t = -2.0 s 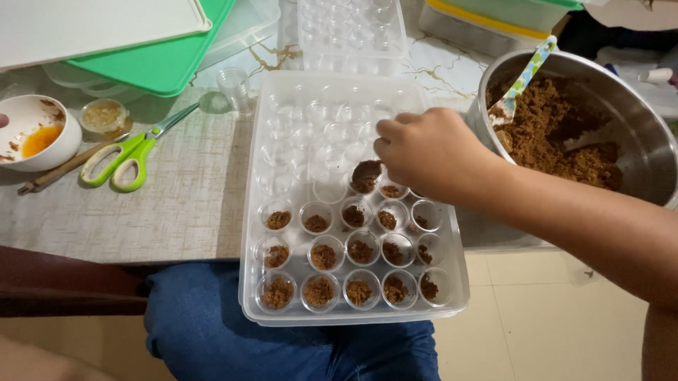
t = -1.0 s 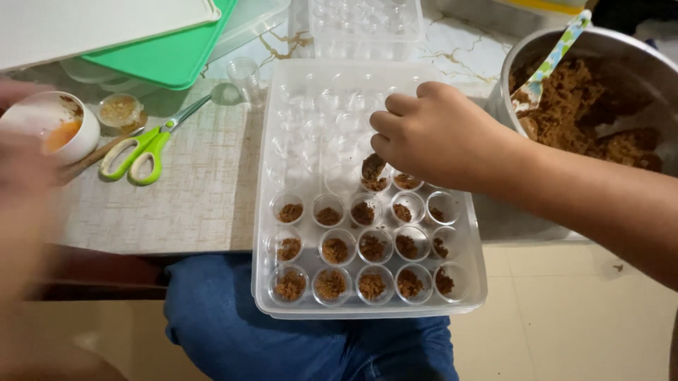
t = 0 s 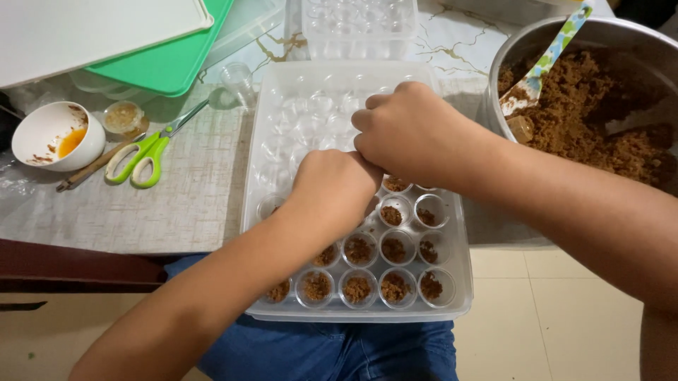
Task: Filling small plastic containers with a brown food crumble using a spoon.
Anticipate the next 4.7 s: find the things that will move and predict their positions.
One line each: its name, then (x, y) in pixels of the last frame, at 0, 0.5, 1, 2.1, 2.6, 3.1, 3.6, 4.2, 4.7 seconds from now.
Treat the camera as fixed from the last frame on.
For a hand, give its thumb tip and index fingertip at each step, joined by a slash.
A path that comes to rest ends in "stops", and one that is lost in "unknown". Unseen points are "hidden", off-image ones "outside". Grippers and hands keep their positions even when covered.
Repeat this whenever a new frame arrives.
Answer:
small metal spoon: hidden hidden (378, 167) (329, 174) (450, 120) (601, 93) (608, 101) (621, 113) (370, 96)
left hand: (360, 195)/(358, 191) (357, 189)/(358, 186) (366, 197)/(349, 184) (254, 84)/(236, 120) (303, 186)/(310, 178) (317, 188)/(313, 183) (308, 156)/(303, 146) (292, 142)/(286, 130) (193, 67)/(202, 82)
right hand: (384, 152)/(388, 152) (383, 150)/(392, 142) (398, 151)/(398, 147) (356, 163)/(358, 162) (483, 102)/(484, 95) (673, 79)/(675, 78) (623, 121)/(643, 109) (659, 107)/(651, 103) (392, 80)/(400, 73)

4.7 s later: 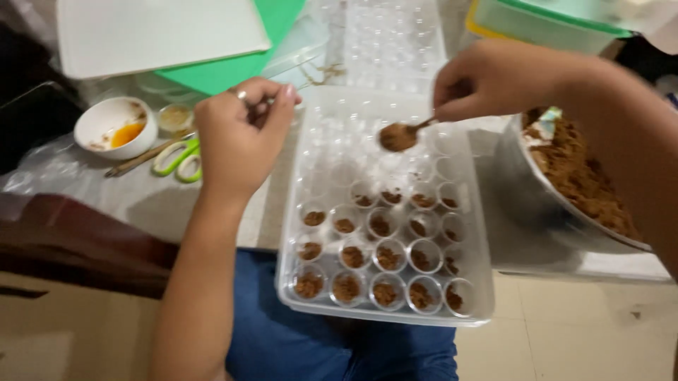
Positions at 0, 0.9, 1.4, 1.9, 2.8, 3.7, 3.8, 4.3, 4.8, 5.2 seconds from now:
small metal spoon: (415, 129) (353, 149) (362, 156) (365, 152) (350, 163) stops
left hand: (289, 88)/(291, 101) (298, 175)/(310, 169) (308, 177)/(320, 173) (308, 172)/(321, 166) (305, 178)/(322, 173) (304, 181)/(322, 176) (302, 180)/(321, 173) (303, 182)/(326, 171) (300, 182)/(322, 174) (298, 179)/(320, 173)
right hand: (438, 119)/(443, 114) (371, 139)/(376, 133) (382, 144)/(385, 139) (385, 142)/(388, 137) (368, 155)/(374, 148) stops

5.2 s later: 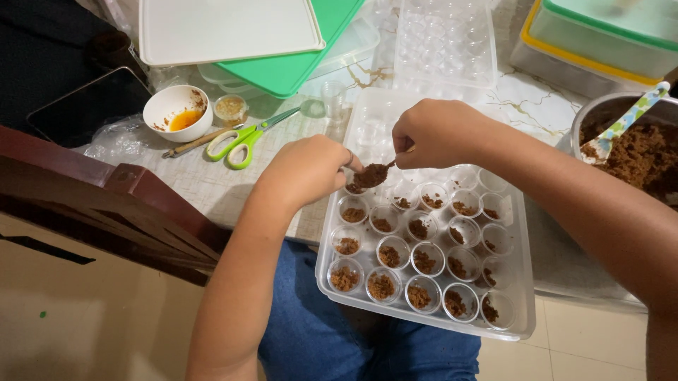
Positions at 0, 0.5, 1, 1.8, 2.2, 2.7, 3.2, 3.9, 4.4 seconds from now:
small metal spoon: (387, 167) (387, 168) (385, 169) (385, 169) (387, 168) (385, 170) (399, 165) (414, 145) (415, 145)
left hand: (335, 177)/(356, 173) (338, 177)/(357, 176) (337, 177)/(352, 177) (342, 181)/(351, 180) (341, 179)/(350, 178) (343, 178)/(352, 179) (343, 179)/(351, 174) (402, 178)/(346, 203) (398, 184)/(343, 211)
right hand: (404, 162)/(410, 155) (405, 162)/(410, 155) (402, 162)/(408, 155) (402, 162)/(409, 155) (403, 162)/(409, 155) (403, 163)/(410, 156) (418, 157)/(424, 150) (438, 137)/(443, 130) (438, 138)/(443, 129)

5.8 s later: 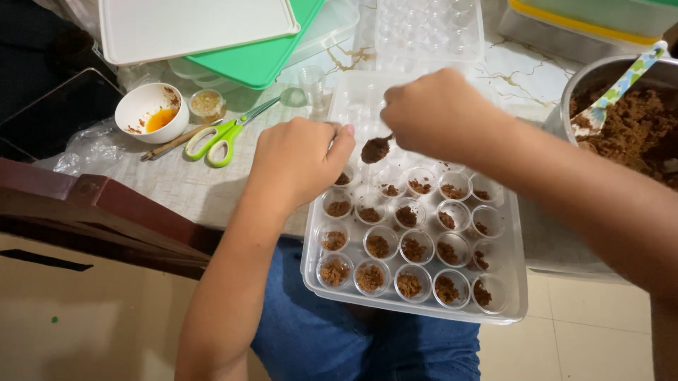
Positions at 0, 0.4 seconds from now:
small metal spoon: (386, 142) (369, 162)
left hand: (351, 131)/(330, 156) (342, 156)/(338, 158)
right hand: (408, 128)/(412, 126) (399, 161)/(395, 157)

